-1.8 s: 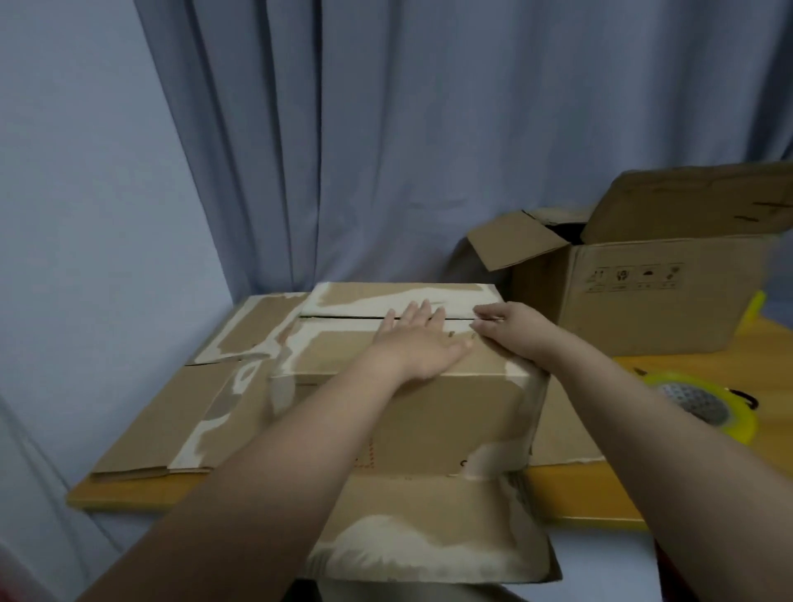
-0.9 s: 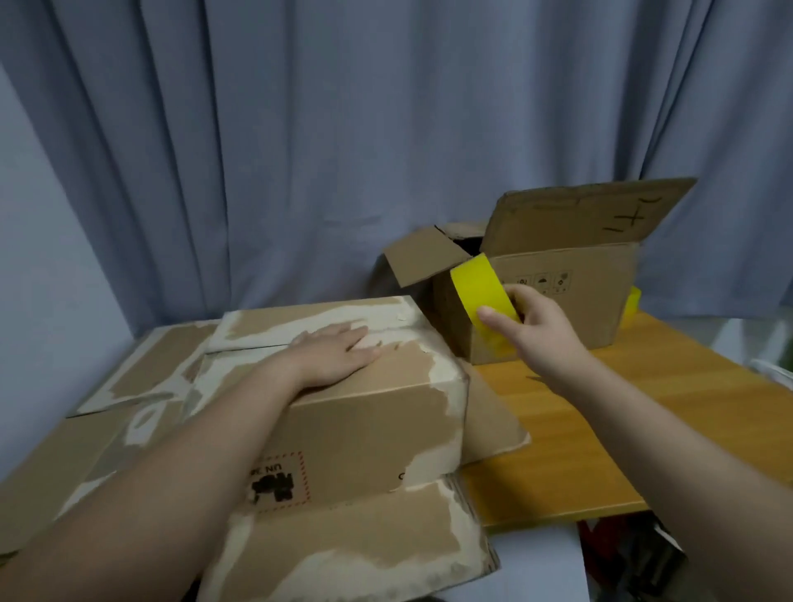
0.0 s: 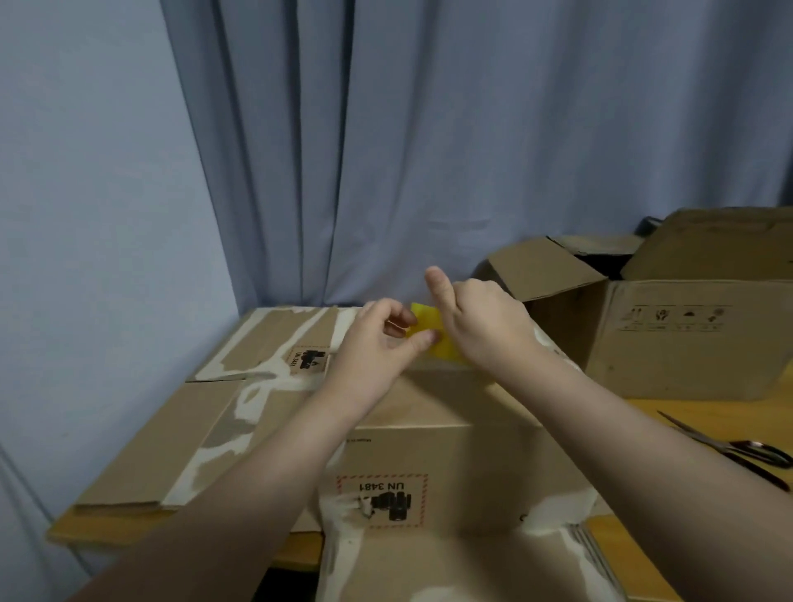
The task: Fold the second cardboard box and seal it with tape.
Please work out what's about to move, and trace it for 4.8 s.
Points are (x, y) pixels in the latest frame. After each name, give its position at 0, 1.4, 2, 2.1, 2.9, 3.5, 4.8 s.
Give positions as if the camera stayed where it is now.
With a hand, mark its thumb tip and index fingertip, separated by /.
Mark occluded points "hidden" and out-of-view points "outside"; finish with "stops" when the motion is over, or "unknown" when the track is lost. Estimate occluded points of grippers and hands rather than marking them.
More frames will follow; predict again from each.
worn cardboard box with white torn patches: (452, 441) (452, 441) (452, 441) (452, 441) (451, 421) (449, 423) (397, 438)
yellow tape roll: (434, 331) (393, 324) (399, 328) (401, 325) (505, 315) (505, 311) (489, 338)
left hand: (433, 331)/(417, 324) (291, 355)/(295, 365) (320, 353)/(290, 349) (338, 328)/(329, 329) (353, 359)/(347, 329) (423, 368)/(410, 339) (402, 372)/(379, 326)
right hand: (424, 269)/(445, 309) (374, 283)/(333, 287) (381, 291)/(341, 292) (385, 289)/(342, 279) (492, 282)/(462, 264) (516, 319)/(519, 282) (475, 304)/(442, 281)

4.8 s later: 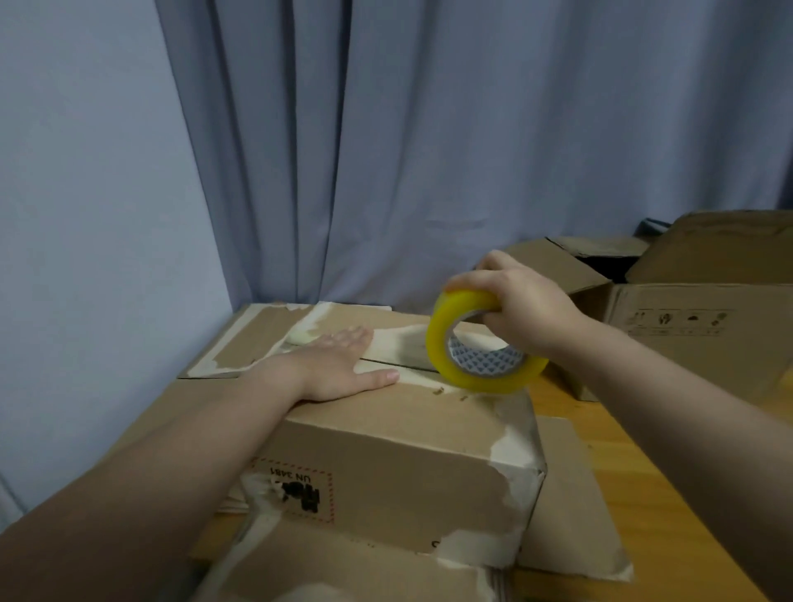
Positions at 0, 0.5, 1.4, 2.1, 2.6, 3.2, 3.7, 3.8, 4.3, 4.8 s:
worn cardboard box with white torn patches: (390, 441) (392, 434) (391, 441) (387, 443) (382, 447) (440, 418) (454, 387) stops
yellow tape roll: (486, 340) (485, 338) (594, 395) (574, 420) (583, 452) (439, 451) (439, 451) (439, 451) (444, 451) (439, 485)
left hand: (396, 374)/(373, 326) (380, 372)/(356, 329) (453, 391)/(431, 340) (417, 367)/(386, 330) (502, 494)/(479, 431) (425, 430)/(385, 368) (395, 358)/(399, 345) (400, 364)/(396, 345) (473, 398)/(461, 414) (452, 421)/(422, 411)
right hand: (472, 305)/(438, 281) (470, 303)/(442, 275) (579, 361)/(526, 347) (575, 389)/(522, 371) (579, 430)/(568, 387) (555, 395)/(544, 381) (513, 384)/(509, 357) (495, 358)/(501, 355) (439, 366)/(425, 342) (439, 372)/(429, 343)

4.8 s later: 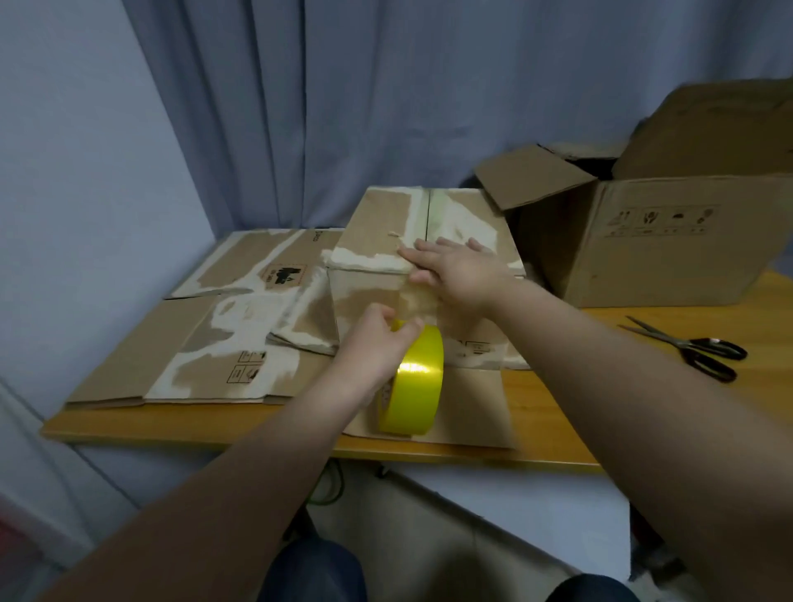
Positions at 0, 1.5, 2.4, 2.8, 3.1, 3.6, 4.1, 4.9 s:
worn cardboard box with white torn patches: (424, 283) (438, 289) stops
yellow tape roll: (413, 377) (447, 365) (436, 371) (423, 387) (423, 391) stops
black-handled scissors: (686, 348) (678, 348) (629, 393) (548, 366) (527, 335) (515, 327) (500, 332) (488, 333)
left hand: (419, 312)/(394, 308) (459, 310)/(452, 316) (449, 307)/(443, 317) (439, 321)/(431, 326) (428, 324)/(429, 328) stops
right hand: (409, 270)/(401, 245) (677, 362)/(669, 361) (618, 411)/(631, 372) (533, 393)/(521, 377) (520, 355)/(499, 353) (511, 345)/(498, 345) (499, 356)/(480, 348) (474, 357)/(477, 350)

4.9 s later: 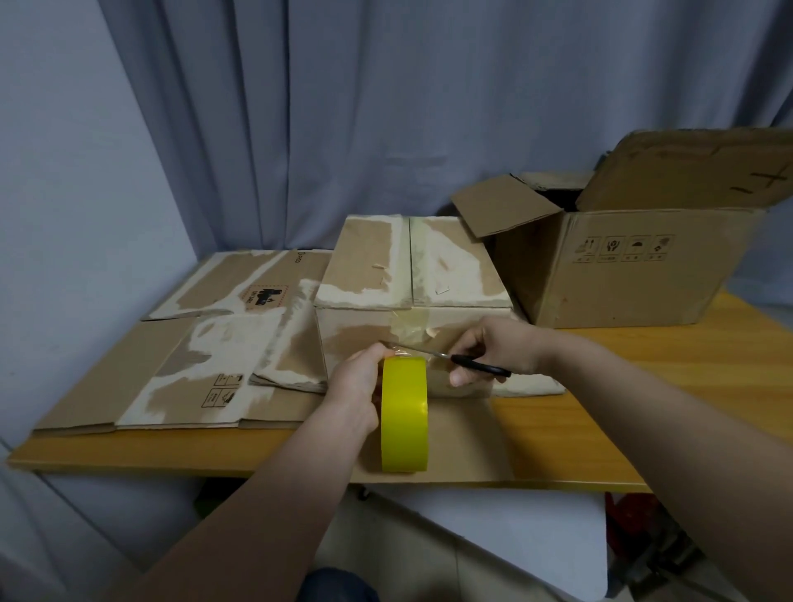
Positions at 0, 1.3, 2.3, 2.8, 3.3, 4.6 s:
yellow tape roll: (404, 413) (408, 409) (375, 412) (362, 419) (376, 360) (392, 255)
black-handled scissors: (455, 359) hidden (570, 424) (570, 424) (570, 424) hidden
left hand: (399, 352)/(403, 356) (393, 349)/(392, 355) (363, 346)/(366, 353) (362, 368)/(343, 316) (331, 292)/(323, 309) (266, 288)/(264, 305)
right hand: (445, 380)/(448, 373) (431, 305)/(429, 278) (379, 388)/(397, 342) (366, 364)/(366, 369) (372, 390)/(429, 311) (357, 259)/(346, 258)

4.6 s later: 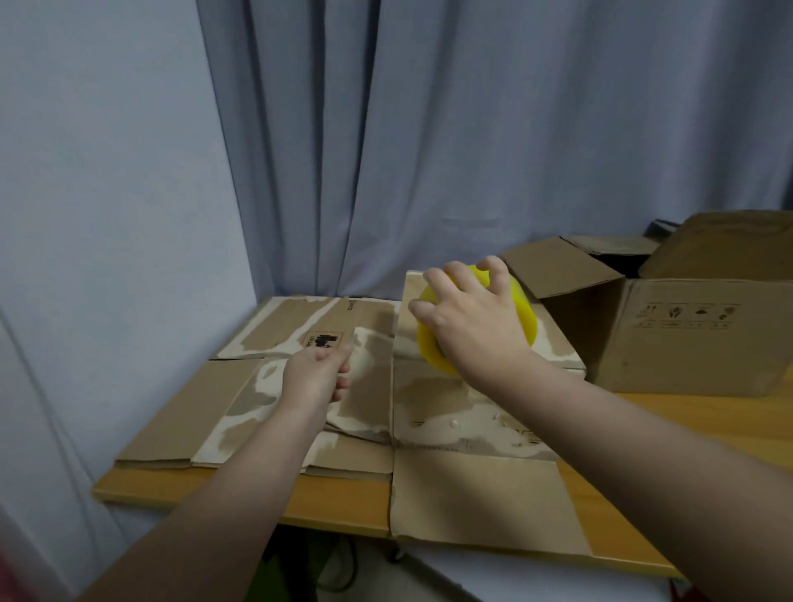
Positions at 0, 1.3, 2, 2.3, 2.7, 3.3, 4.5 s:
yellow tape roll: (477, 318) (475, 322) (475, 323) (475, 322) (475, 321) (477, 324) (558, 328)
left hand: (349, 340)/(346, 355) (388, 394)/(393, 404) (384, 374)/(398, 378) (400, 393)/(403, 334) (410, 369)/(414, 330) (404, 372)/(407, 338) (466, 381)/(468, 341)
right hand: (445, 320)/(431, 317) (509, 322)/(499, 267) (509, 323)/(499, 268) (508, 323)/(498, 268) (507, 323)/(495, 268) (502, 320)/(497, 268) (578, 316)/(552, 264)

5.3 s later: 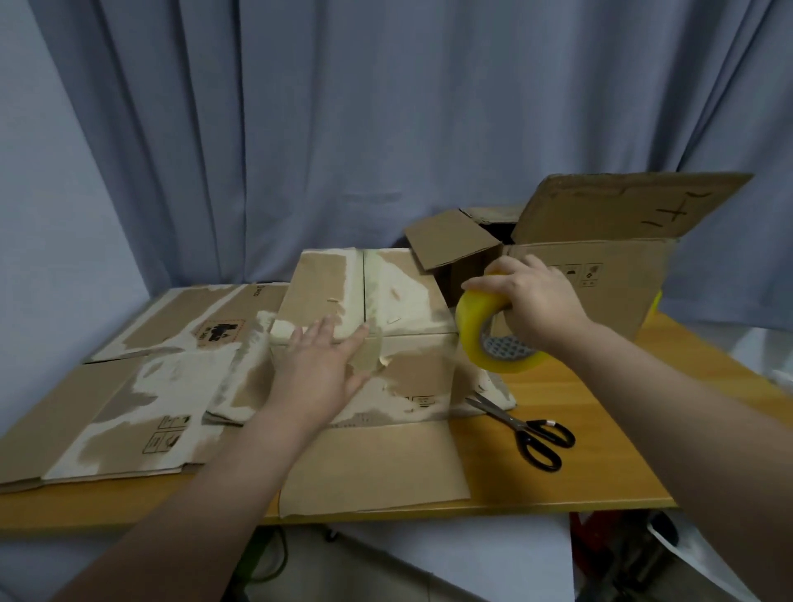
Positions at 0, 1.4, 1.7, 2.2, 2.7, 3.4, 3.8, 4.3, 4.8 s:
worn cardboard box with white torn patches: (368, 348) (372, 336) (330, 330) (277, 329) (283, 327) (303, 322) (307, 328) (303, 324) (302, 323)
yellow tape roll: (504, 328) (504, 359) (447, 355) (327, 377) (258, 405) (225, 389) (247, 449) (258, 437) (260, 440)
black-handled scissors: (523, 429) (523, 429) (523, 429) (523, 429) (523, 429) (523, 429) (523, 429) (523, 429) (506, 446)
left hand: (373, 363)/(367, 310) (300, 323)/(289, 287) (274, 312)/(226, 273) (293, 336)/(294, 354) (254, 341)/(265, 350) (222, 322)/(229, 324) (249, 377)/(239, 388) (249, 379)/(246, 390) (242, 389)/(249, 399)
right hand: (511, 295)/(462, 272) (514, 334)/(465, 315) (452, 325)/(414, 296) (292, 345)/(301, 307) (300, 329)/(295, 278) (260, 333)/(289, 303) (265, 335)/(282, 300) (236, 365)/(231, 329) (232, 382)/(229, 326)

